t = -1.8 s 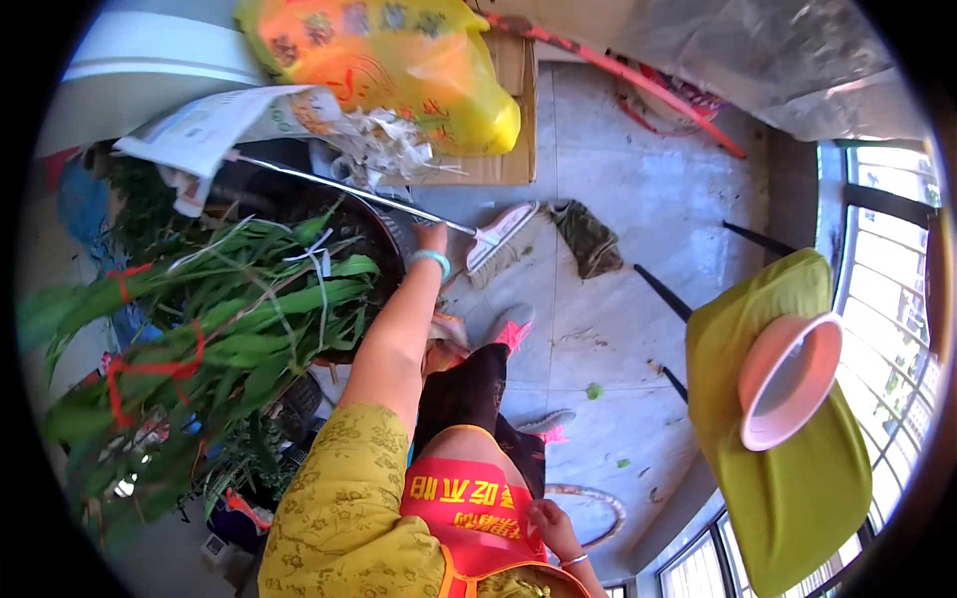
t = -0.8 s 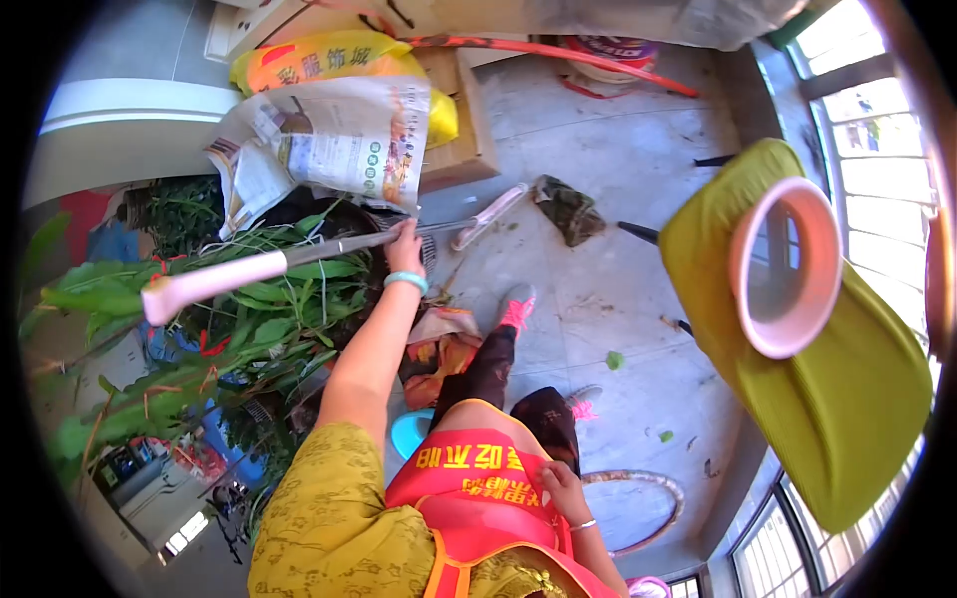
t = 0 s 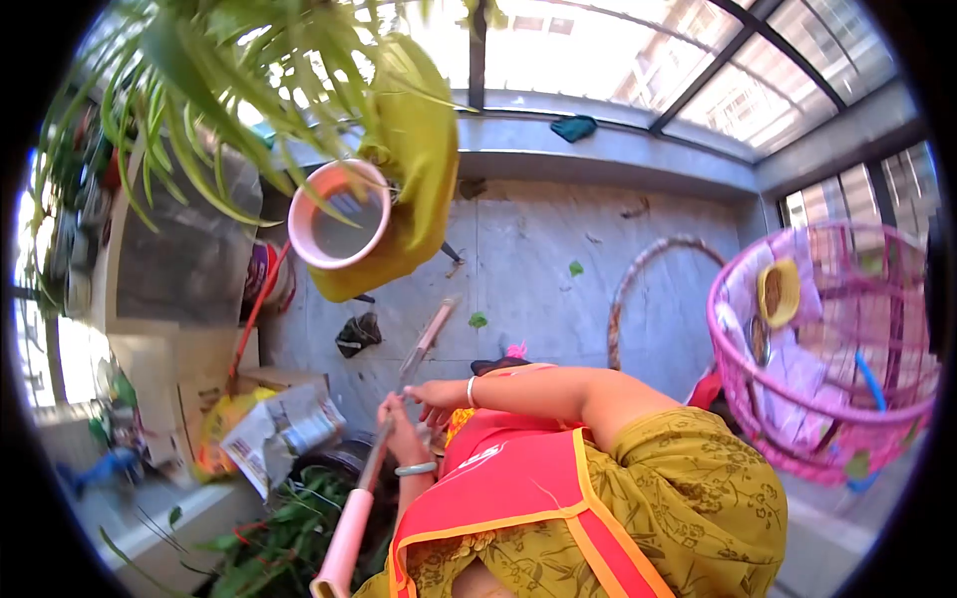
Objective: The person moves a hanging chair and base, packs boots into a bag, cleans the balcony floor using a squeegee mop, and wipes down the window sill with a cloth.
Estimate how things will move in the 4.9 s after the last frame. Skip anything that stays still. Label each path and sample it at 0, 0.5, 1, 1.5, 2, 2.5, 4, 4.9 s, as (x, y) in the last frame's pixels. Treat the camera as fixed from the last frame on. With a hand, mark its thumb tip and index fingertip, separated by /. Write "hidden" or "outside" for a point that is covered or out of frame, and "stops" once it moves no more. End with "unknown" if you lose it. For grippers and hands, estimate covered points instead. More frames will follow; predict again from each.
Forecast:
pink broom with metal handle: (383, 437) (508, 361) (645, 244) (689, 201) (641, 220) (505, 301) (518, 236) (515, 250)
left hand: (392, 398)/(396, 397) (507, 414)/(519, 386) (645, 270)/(641, 269) (696, 202)/(693, 204) (644, 241)/(638, 240) (499, 341)/(503, 345) (533, 292)/(518, 279) (549, 309)/(542, 305)
right hand: (406, 397)/(413, 408) (527, 325)/(522, 329) (639, 234)/(629, 238) (684, 200)/(681, 202) (621, 228)/(628, 229) (466, 321)/(481, 314) (499, 261)/(512, 250) (510, 284)/(513, 264)

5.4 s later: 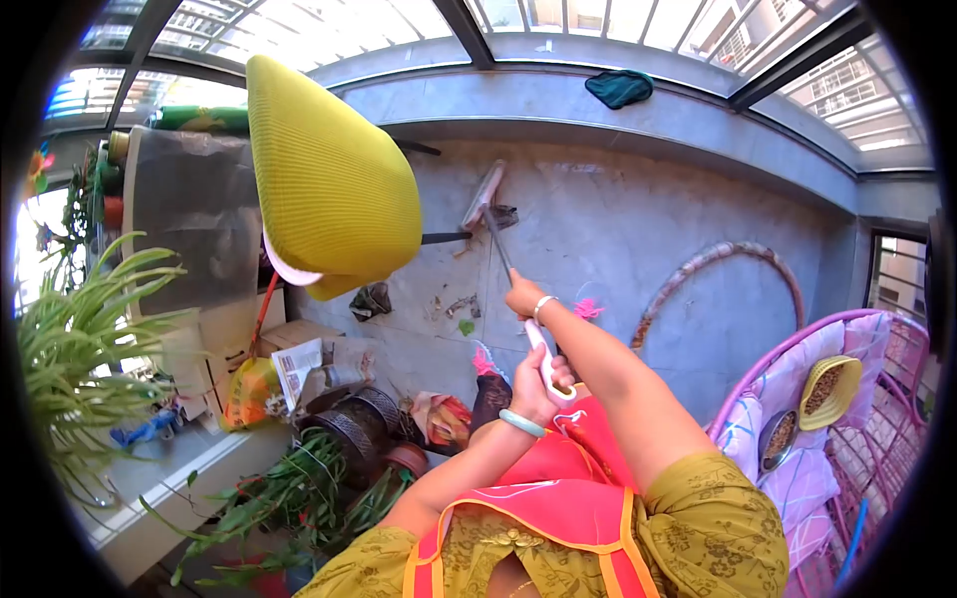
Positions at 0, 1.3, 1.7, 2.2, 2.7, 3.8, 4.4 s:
pink broom with metal handle: (513, 281) (565, 431) (565, 391) (508, 469) (554, 365) (395, 448) (430, 512)
left hand: (539, 344)/(549, 352) (543, 504)/(554, 500) (526, 467)/(541, 463) (510, 538)/(516, 517) (539, 429)/(549, 424) (397, 507)/(405, 498) (417, 570)/(423, 553)
right hand: (512, 300)/(515, 272) (558, 413)/(557, 419) (547, 395)/(552, 391) (501, 473)/(507, 473) (545, 365)/(546, 363) (414, 459)/(420, 453) (430, 524)/(437, 515)

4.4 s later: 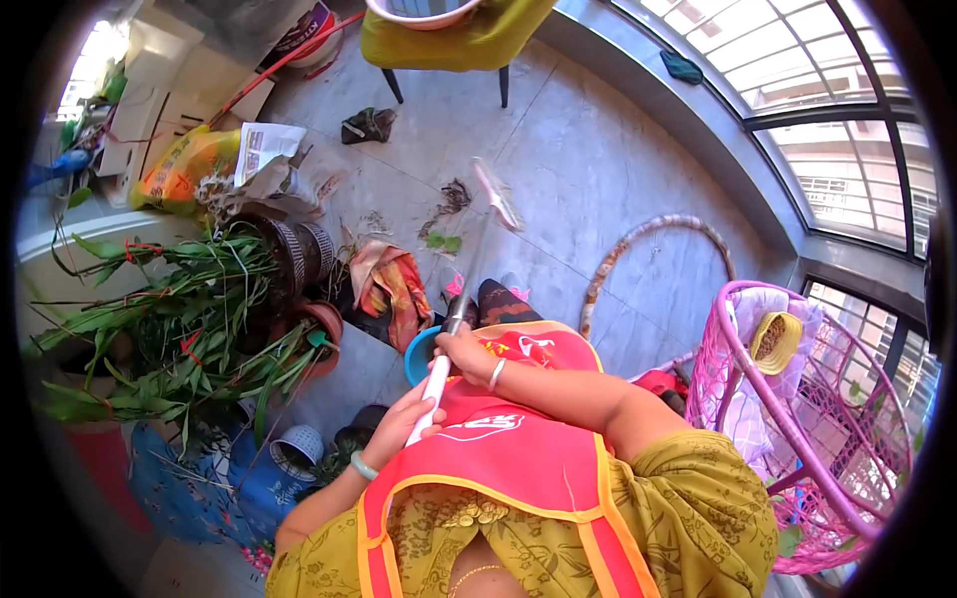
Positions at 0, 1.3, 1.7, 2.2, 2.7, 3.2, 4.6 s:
pink broom with metal handle: (464, 299) (351, 282) (360, 298) (542, 267) (428, 290) (411, 298) (408, 204)
left hand: (430, 398)/(435, 371) (278, 335)/(290, 320) (340, 377)/(345, 342) (530, 299)/(539, 290) (453, 366)/(461, 368) (401, 399)/(410, 395) (345, 241)/(355, 241)
right hand: (435, 337)/(443, 329) (303, 304)/(301, 304) (335, 313)/(339, 321) (528, 267)/(527, 271) (427, 315)/(424, 313) (387, 338)/(388, 338) (363, 223)/(369, 233)

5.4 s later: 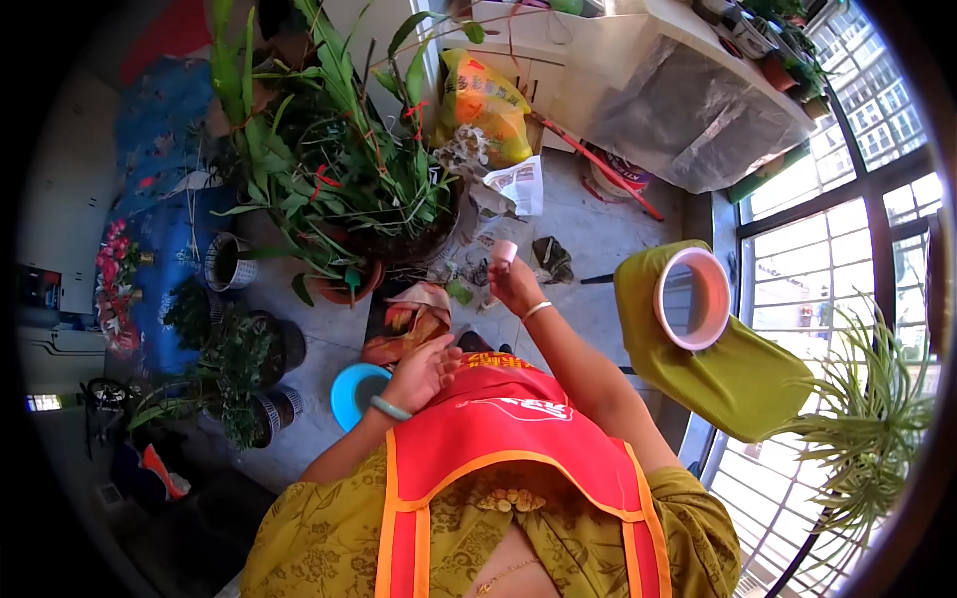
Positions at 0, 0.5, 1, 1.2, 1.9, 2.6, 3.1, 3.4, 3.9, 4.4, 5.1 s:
pink broom with metal handle: (501, 266) (465, 205) (466, 203) (466, 203) (466, 203) hidden hidden hidden hidden hidden hidden
dark teal cloth: (690, 480) (690, 480) (690, 480) (690, 480) (690, 480) (690, 480) (690, 480) (689, 484) (676, 545) (644, 561) outside
left hand: (440, 341)/(452, 336) (379, 314)/(389, 310) (453, 289)/(465, 289) (510, 304)/(520, 305) (646, 475)/(646, 475) (702, 520)/(697, 520) (684, 496)/(697, 492) (688, 484)/(696, 483) (684, 538)/(686, 539) (651, 552)/(655, 554) (644, 546)/(652, 547)
right hand: (507, 252)/(494, 261) (468, 166)/(461, 174) (541, 330)/(536, 335) (580, 446)/(574, 446) (610, 499)/(608, 490) (665, 523)/(663, 515) (687, 502)/(690, 503) (682, 493)/(686, 495) (674, 549)/(677, 550) (649, 555)/(651, 560) outside

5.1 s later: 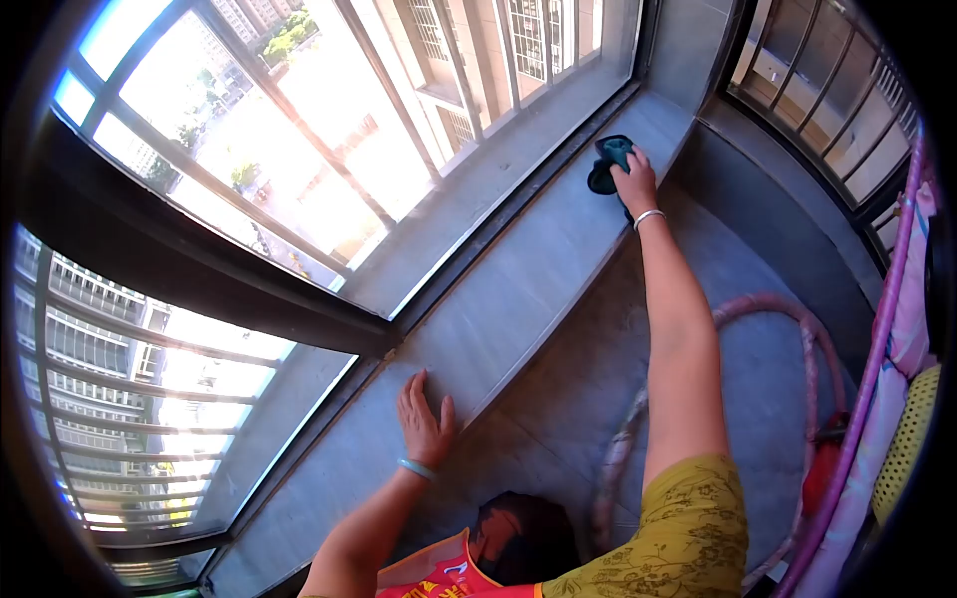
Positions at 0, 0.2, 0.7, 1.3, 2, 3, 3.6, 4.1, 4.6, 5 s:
dark teal cloth: (615, 167) (607, 169) (483, 302) (455, 333) (381, 410) (282, 534) (298, 552) (359, 464) (354, 428) (287, 501)
left hand: (447, 401)/(422, 374) (452, 401)/(423, 372) (442, 403)/(415, 377) (458, 327)/(463, 303) (367, 428)/(367, 401) (274, 546)/(249, 535) (275, 557)/(267, 550) (344, 473)/(336, 456) (356, 434)/(348, 409) (282, 513)/(274, 495)
right hand: (615, 164)/(623, 149) (596, 171)/(603, 154) (456, 327)/(463, 289) (453, 343)/(455, 303) (377, 430)/(372, 395) (296, 547)/(271, 523) (313, 542)/(306, 526) (399, 431)/(387, 411) (381, 393)/(368, 379) (296, 490)/(282, 478)

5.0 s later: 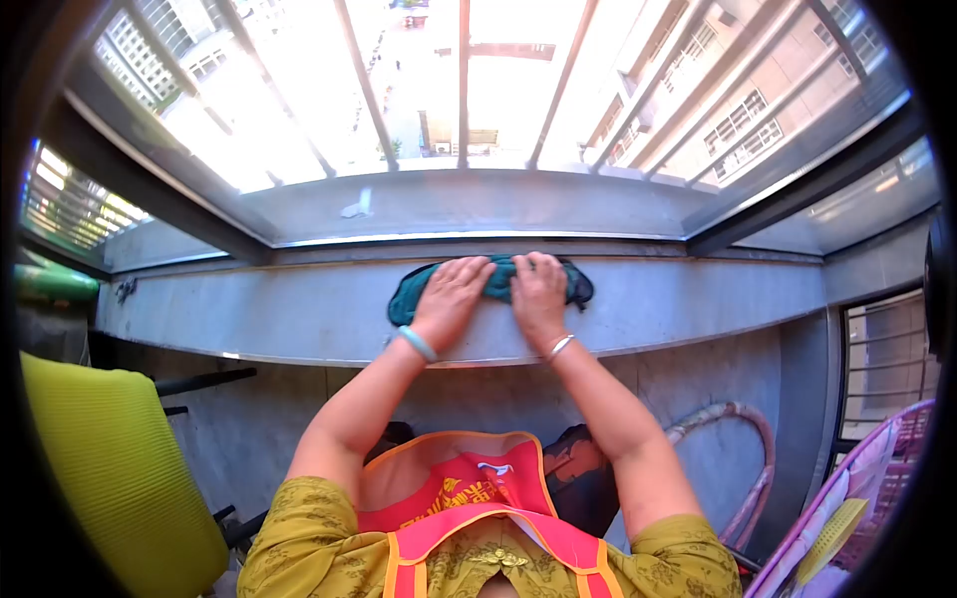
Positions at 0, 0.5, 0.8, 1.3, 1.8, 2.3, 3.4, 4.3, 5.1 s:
dark teal cloth: (493, 284) (318, 342) (523, 364) (679, 317) (546, 324) (339, 339) (660, 303) (329, 343) (613, 296)
left hand: (473, 291)/(489, 265) (298, 360)/(301, 332) (474, 379)/(506, 350) (678, 318)/(691, 299) (527, 333)/(548, 305) (303, 361)/(308, 329) (684, 303)/(694, 279) (317, 360)/(314, 326) (629, 301)/(641, 273)
right hand: (515, 281)/(520, 259) (330, 347)/(319, 331) (552, 350)/(540, 334) (699, 298)/(699, 294) (566, 313)/(566, 306) (323, 346)/(323, 336) (703, 287)/(704, 280) (333, 346)/(329, 334) (652, 278)/(651, 270)

